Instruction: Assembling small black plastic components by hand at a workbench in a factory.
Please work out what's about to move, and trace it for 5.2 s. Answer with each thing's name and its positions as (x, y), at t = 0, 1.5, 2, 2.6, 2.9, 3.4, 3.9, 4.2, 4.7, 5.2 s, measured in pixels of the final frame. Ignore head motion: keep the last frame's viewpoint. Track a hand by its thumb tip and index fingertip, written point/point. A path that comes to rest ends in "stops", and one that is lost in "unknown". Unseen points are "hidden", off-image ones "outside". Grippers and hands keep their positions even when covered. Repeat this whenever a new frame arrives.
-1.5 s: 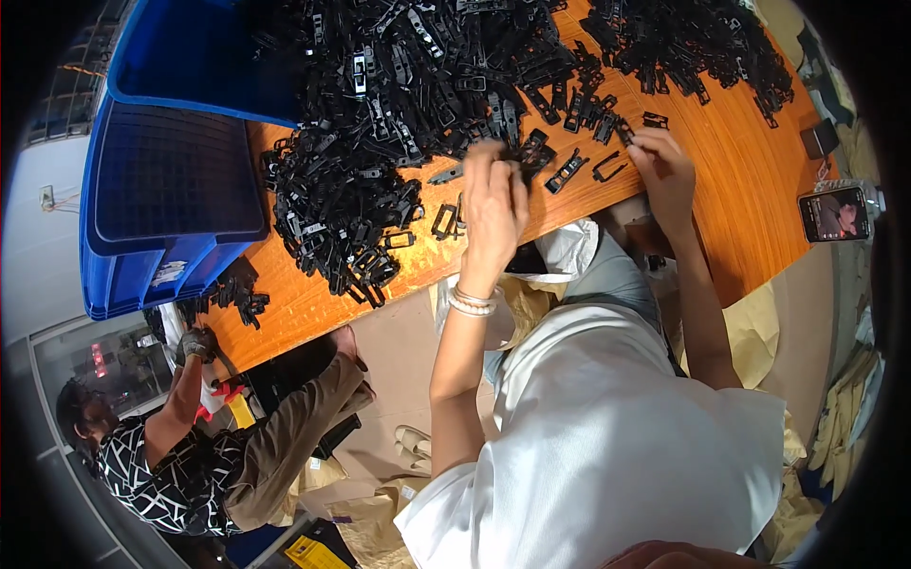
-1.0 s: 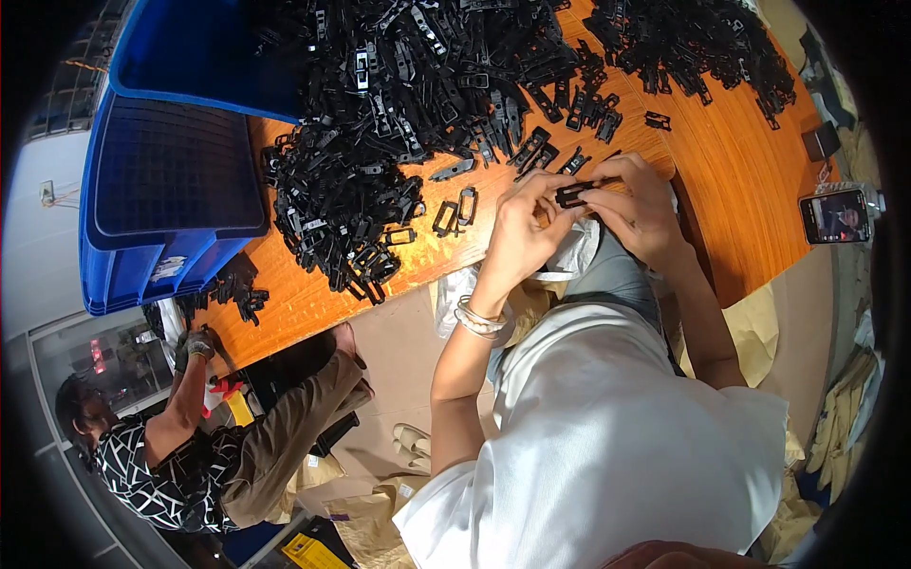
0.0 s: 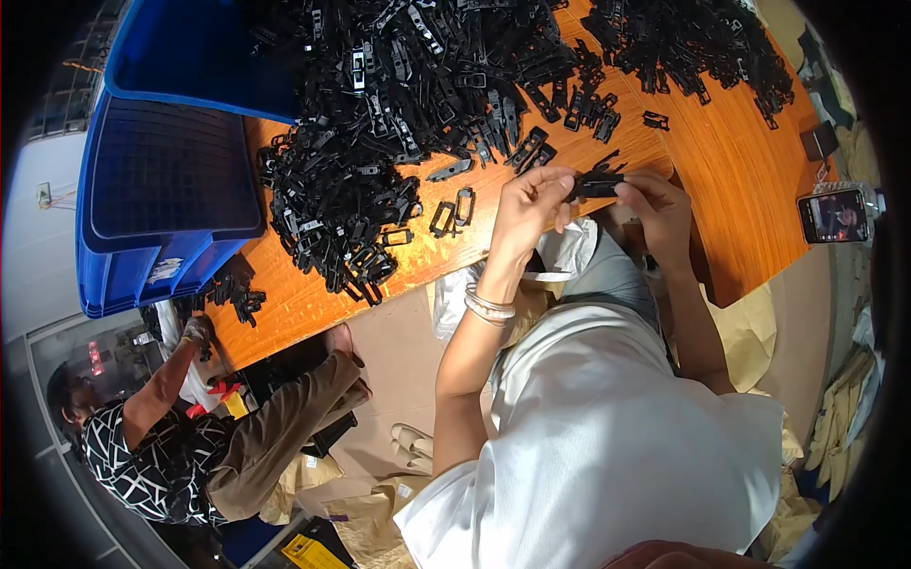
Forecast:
black plastic rectangular frame: (601, 185) (588, 190) (613, 186) (637, 161) (592, 192) (588, 196) (591, 192) (582, 201) (575, 210) (553, 237)
black slotted plastic lever: (581, 185) (577, 186) (607, 181) (632, 154) (586, 191) (580, 197) (584, 193) (575, 202) (567, 213) (544, 242)
long black plastic base plate: hidden hidden hidden (594, 28) (592, 147) (581, 172) (582, 170) (578, 184) (566, 196) (548, 234)
left hand: (566, 175)/(574, 185) (596, 186)/(601, 190) (594, 13)/(592, 6) (597, 29)/(592, 36) (596, 95)/(604, 121) (568, 145)/(586, 153) (585, 189)/(588, 179) (585, 206)/(579, 188) (574, 224)/(564, 197) (553, 248)/(548, 222)
right hand: (621, 188)/(619, 183) (615, 191)/(609, 176) (640, 191)/(629, 182) (660, 171)/(649, 162) (621, 185)/(610, 171) (616, 190)/(604, 174) (610, 192)/(601, 174) (609, 203)/(600, 185) (604, 205)/(594, 176) (584, 231)/(572, 214)

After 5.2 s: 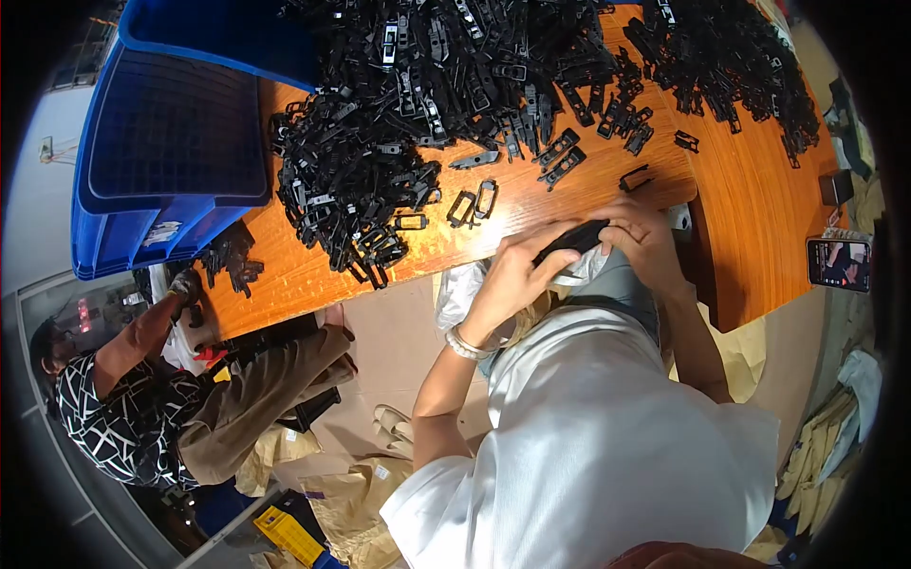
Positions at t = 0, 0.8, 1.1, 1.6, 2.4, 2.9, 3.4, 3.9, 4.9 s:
black plastic rectangular frame: (485, 199) (527, 193) (536, 190) (599, 198) (641, 176) (627, 191) (606, 197) (628, 187) (662, 164)
small black plastic insert: (686, 141) (686, 141) (685, 141) (613, 195) (652, 180) (638, 193) (623, 199) (645, 191) hidden
black slotted plastic lever: (562, 166) (562, 166) (562, 166) (562, 166) (570, 161) (598, 190) (589, 197) (614, 183) (650, 161)
left hand: (572, 253)/(569, 226) (536, 200)/(522, 187) (540, 201)/(526, 180) (598, 216)/(587, 183) (565, 182)/(561, 176) (593, 204)/(597, 196) (615, 206)/(614, 205) (642, 190)/(637, 209) (592, 32)/(589, 26)
right hand: (603, 239)/(594, 221) (671, 161)/(669, 151) (695, 142)/(698, 134) (624, 211)/(619, 197) (657, 189)/(654, 188) (652, 188)/(638, 197) (631, 207)/(630, 214) (651, 193)/(646, 184) (683, 173)/(672, 160)

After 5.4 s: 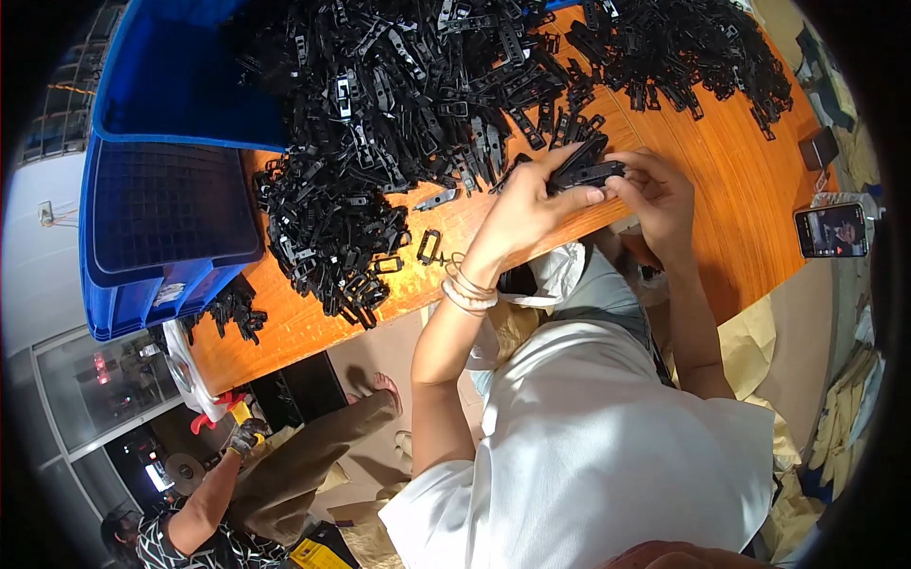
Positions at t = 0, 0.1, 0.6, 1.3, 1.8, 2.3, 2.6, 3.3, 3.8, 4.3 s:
black plastic rectangular frame: (591, 175) (590, 184) (565, 235) hidden hidden hidden hidden hidden hidden hidden
black slotted plastic lever: (581, 178) (580, 187) (554, 242) hidden hidden hidden hidden hidden hidden hidden
long black plastic base plate: (578, 158) (579, 165) (558, 230) hidden hidden hidden hidden hidden hidden hidden
black plastic rectangular frame: (428, 246) (428, 246) (428, 246) (449, 216) (494, 223) (510, 224) (515, 222) (547, 212) (548, 202) (556, 211)
small black plastic insert: hidden hidden hidden hidden hidden hidden hidden hidden (606, 136) (571, 202)
left hand: (593, 183)/(587, 151) (590, 199)/(579, 161) (568, 243)/(562, 214) (452, 224)/(445, 218) (504, 228)/(491, 213) (517, 230)/(507, 215) (526, 229)/(515, 213) (560, 223)/(554, 203) (561, 213)/(556, 193) (570, 223)/(564, 198)
right hand: (615, 184)/(608, 159) (613, 189)/(607, 159) (594, 228)/(580, 208) (608, 158)/(605, 152) (607, 141)/(613, 128) (594, 152)/(599, 142) (609, 141)/(610, 143) (584, 171)/(584, 169) (610, 130)/(610, 131) (589, 215)/(580, 209)

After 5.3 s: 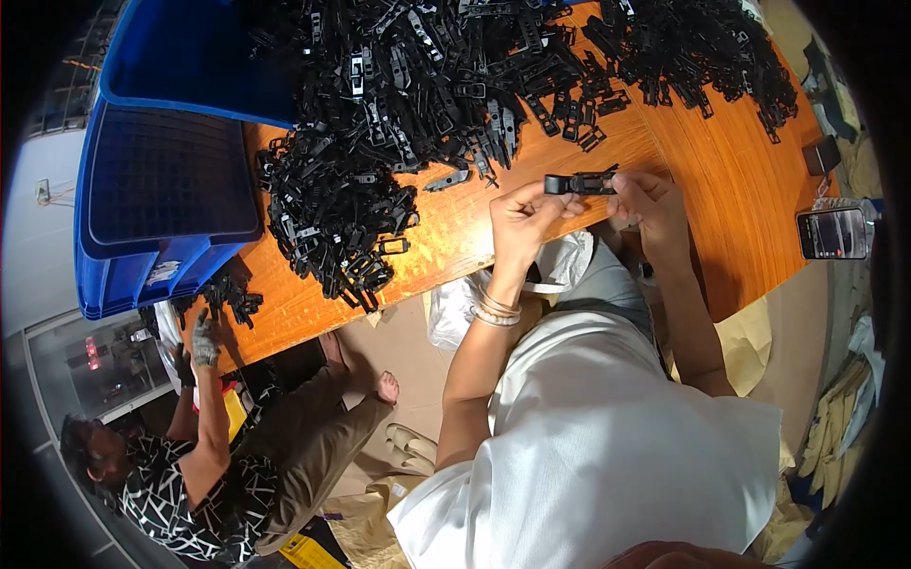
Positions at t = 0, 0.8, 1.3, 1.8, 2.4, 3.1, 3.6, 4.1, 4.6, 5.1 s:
black plastic rectangular frame: (591, 184) (587, 191) (639, 162) (619, 199) (629, 171) (624, 168) (597, 190) hidden hidden hidden
black slotted plastic lever: (564, 185) (576, 187) (631, 156) (611, 195) (621, 165) (616, 167) (587, 193) hidden hidden hidden
long black plastic base plate: hidden hidden hidden hidden outside (615, 138) (592, 180) hidden hidden hidden
black plastic rectangular frame: hidden hidden hidden hidden hidden hidden hidden hidden (411, 212) (496, 193)
left hand: (562, 196)/(571, 189) (598, 192)/(600, 196) (568, 60)/(569, 53) (604, 16)/(600, 13) (583, 6)/outside (603, 135)/(612, 128) (595, 207)/(594, 170) (437, 197)/(437, 195) (419, 228)/(418, 217) (495, 210)/(498, 194)
right hand: (618, 177)/(607, 183) (615, 193)/(609, 182) (663, 169)/(652, 163) (645, 202)/(635, 197) (655, 177)/(644, 170) (646, 176)/(649, 151) (623, 198)/(614, 162) (577, 252)/(564, 241) (580, 242)/(570, 238) (607, 139)/(604, 130)

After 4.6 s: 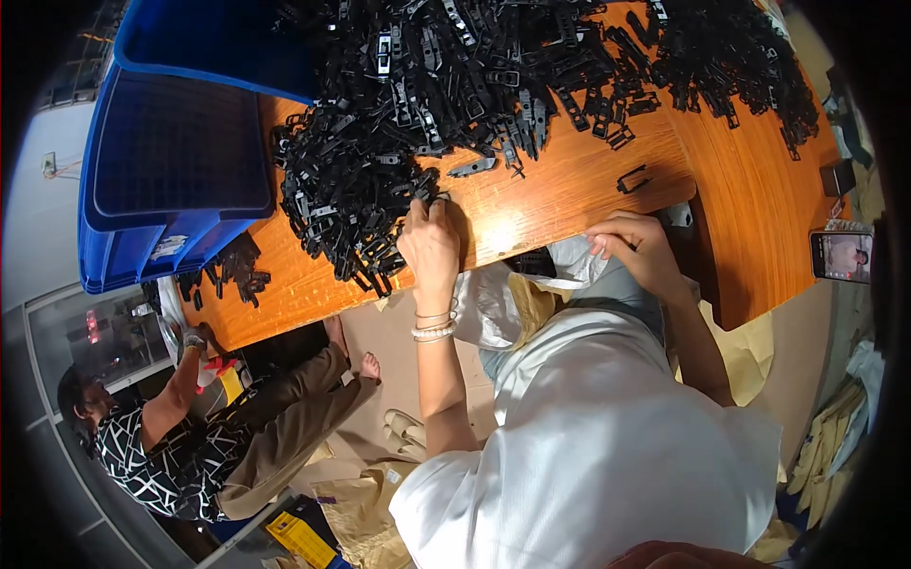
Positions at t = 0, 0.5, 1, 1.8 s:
small black plastic insert: (621, 138) (623, 136) (576, 194) (596, 183)
black plastic rectangular frame: (431, 196) (522, 182) (560, 200) (581, 184)
left hand: (439, 212)/(439, 202) (519, 200)/(525, 184) (568, 214)/(547, 170) (528, 192)/(519, 183)
right hand: (602, 238)/(593, 234) (635, 139)/(633, 129) (587, 210)/(579, 200) (607, 189)/(598, 183)

